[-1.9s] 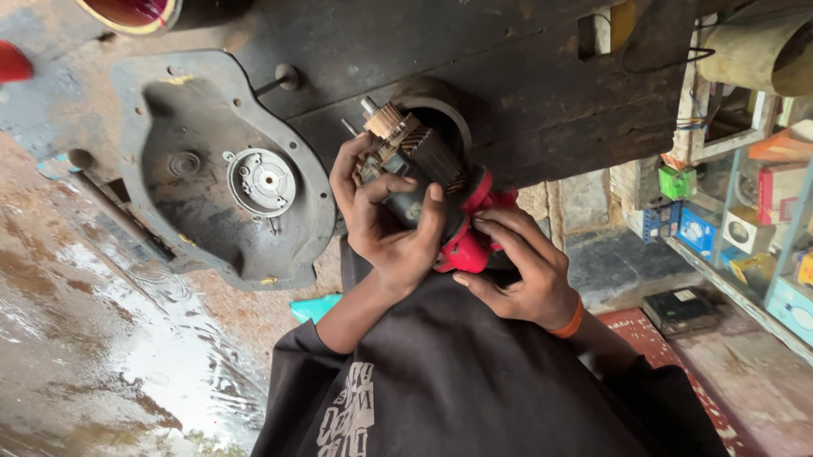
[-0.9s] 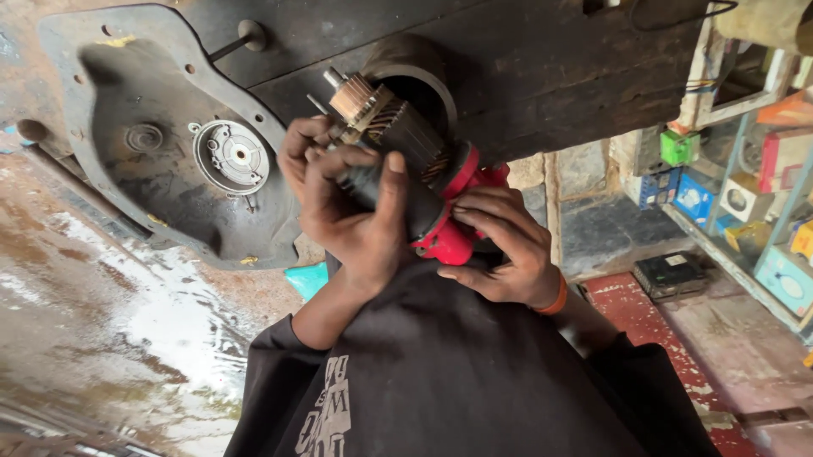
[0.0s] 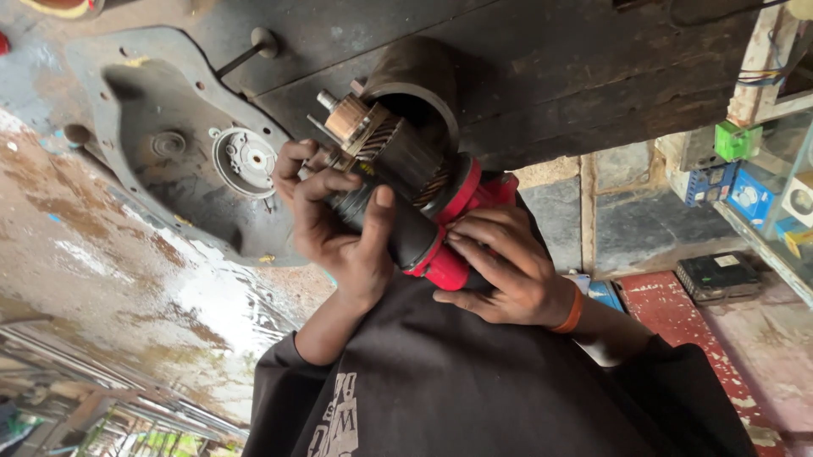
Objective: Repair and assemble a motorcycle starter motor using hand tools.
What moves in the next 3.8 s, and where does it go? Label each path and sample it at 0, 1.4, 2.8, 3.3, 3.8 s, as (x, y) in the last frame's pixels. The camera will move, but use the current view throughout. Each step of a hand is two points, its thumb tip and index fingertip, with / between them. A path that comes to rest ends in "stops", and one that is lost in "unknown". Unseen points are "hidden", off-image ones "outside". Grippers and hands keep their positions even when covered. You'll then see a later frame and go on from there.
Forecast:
starter motor with red housing: (414, 196) (398, 208) (397, 266) (396, 267) (388, 273)
left hand: (390, 190)/(359, 192) (384, 199)/(352, 194) (428, 298)/(367, 248) (432, 302)/(368, 256) (428, 308)/(364, 262)
right hand: (435, 301)/(449, 239) (434, 279)/(454, 235) (431, 298)/(445, 267) (433, 295)/(440, 271) (428, 303)/(439, 277)

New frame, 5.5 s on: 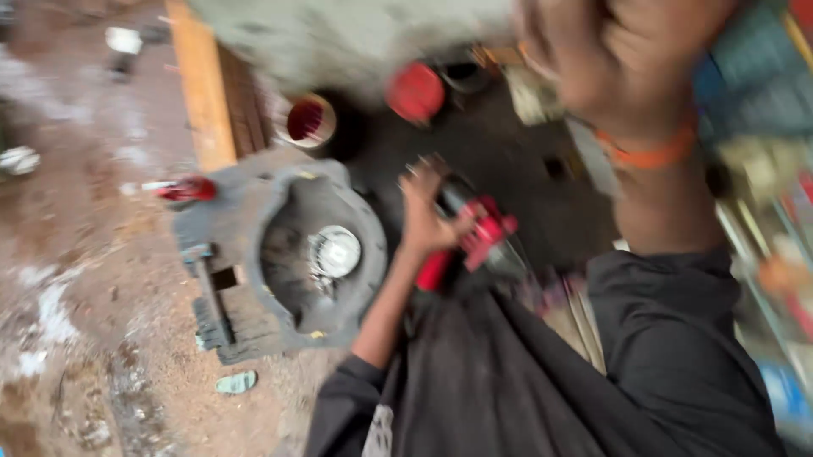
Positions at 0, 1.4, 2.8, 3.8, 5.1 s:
starter motor with red housing: (466, 215) (469, 177) (464, 149) (479, 157) (481, 174)
T-handle socket wrench: hidden (563, 230) (552, 231) (554, 247) (538, 278)
left hand: (479, 210)/(449, 168) (484, 180)/(454, 146) (478, 168)/(453, 142) (498, 183)/(503, 165) (475, 204)/(501, 181)

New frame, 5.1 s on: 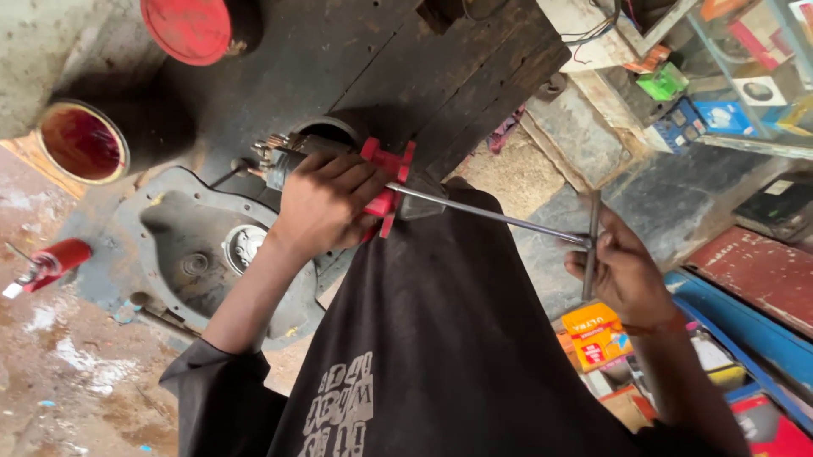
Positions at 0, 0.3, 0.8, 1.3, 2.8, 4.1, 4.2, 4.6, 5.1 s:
T-handle socket wrench: (495, 217) (486, 223) (488, 225) (497, 220) (486, 213) (475, 210) (473, 212) (483, 215) (483, 219)
left hand: (372, 214)/(384, 175) (369, 218)/(385, 180) (363, 221)/(387, 183) (376, 213)/(393, 178) (373, 212)/(389, 174) (390, 212)/(308, 129) (387, 207)/(289, 135) (390, 179)/(324, 136) (380, 171)/(341, 148)
right hand: (601, 238)/(586, 204) (570, 251)/(564, 228) (581, 252)/(558, 230) (572, 264)/(592, 224) (585, 249)/(598, 204) (558, 250)/(554, 234) (560, 248)/(556, 234) (581, 254)/(566, 227) (577, 259)/(610, 216)

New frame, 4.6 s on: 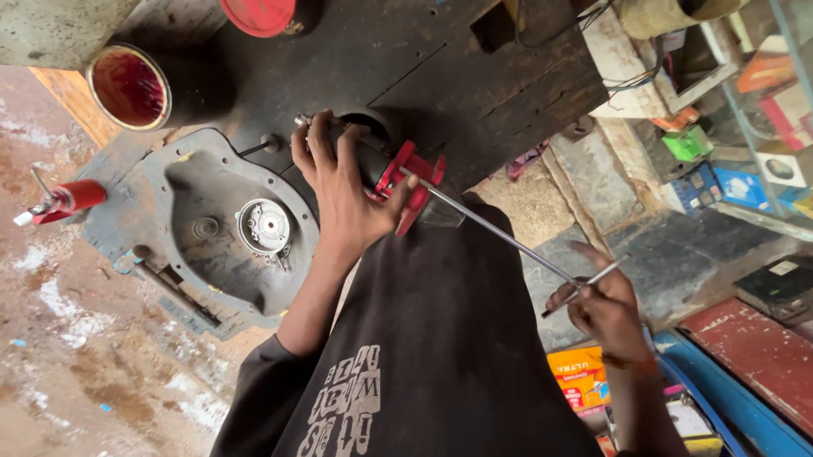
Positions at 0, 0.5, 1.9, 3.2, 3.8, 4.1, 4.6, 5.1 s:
T-handle socket wrench: (495, 230) (495, 234) (498, 234) (483, 247) (481, 245) (484, 244) (494, 242) (503, 259)
left hand: (417, 181)/(361, 127) (408, 171)/(374, 142) (398, 183)/(369, 155) (395, 181)/(370, 157) (394, 178)/(366, 156) (393, 177)/(362, 156) (389, 175)/(361, 151) (395, 180)/(365, 157)
right hand: (586, 285)/(575, 256) (581, 289)/(621, 253) (625, 278)/(608, 233) (587, 289)/(554, 276) (574, 301)/(555, 284) (590, 288)/(573, 281) (584, 275)/(569, 306) (609, 304)/(596, 310)

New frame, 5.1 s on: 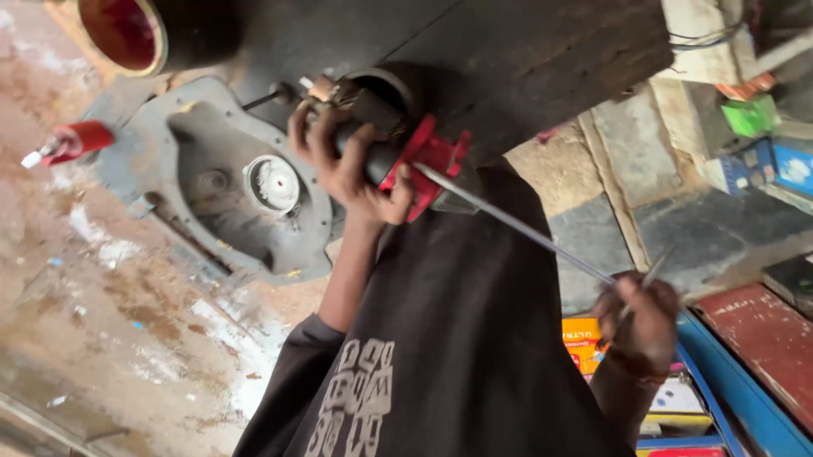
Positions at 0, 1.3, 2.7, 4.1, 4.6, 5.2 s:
starter motor with red housing: (394, 152) (376, 177) (379, 183) (374, 204) (363, 205) (369, 207)
T-handle socket wrench: (523, 230) (507, 219) (506, 202) (516, 201) (504, 218) (504, 227)
left hand: (402, 158)/(367, 127) (339, 174)/(353, 139) (340, 169)/(348, 148) (327, 166)/(341, 147) (333, 164)/(337, 149) (335, 172)/(344, 143)
right hand: (636, 288)/(620, 293) (594, 275)/(584, 266) (600, 253)/(573, 241) (620, 273)/(590, 279) (587, 313)/(602, 284) (557, 295)/(575, 264)

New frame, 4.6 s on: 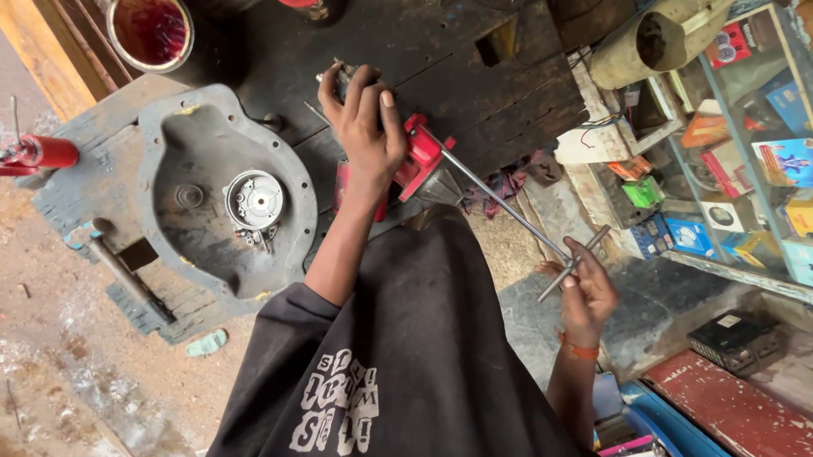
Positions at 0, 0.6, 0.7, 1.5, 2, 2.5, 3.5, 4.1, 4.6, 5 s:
T-handle socket wrench: (497, 197) (499, 198) (498, 199) (568, 208) (503, 216) (498, 219) (503, 217) (505, 219) (505, 211) (509, 209)
left hand: (386, 96)/(388, 90) (388, 99)/(391, 90) (385, 99)/(390, 89) (407, 109)/(393, 93) stops
right hand: (576, 269)/(582, 243) (550, 251)/(559, 225) (548, 255)/(553, 232) (613, 281)/(600, 280) (558, 281)/(559, 269) (553, 280)/(559, 268) (597, 283)/(584, 256) (558, 302)/(599, 254) (558, 280)/(564, 271) (559, 260)/(571, 260)

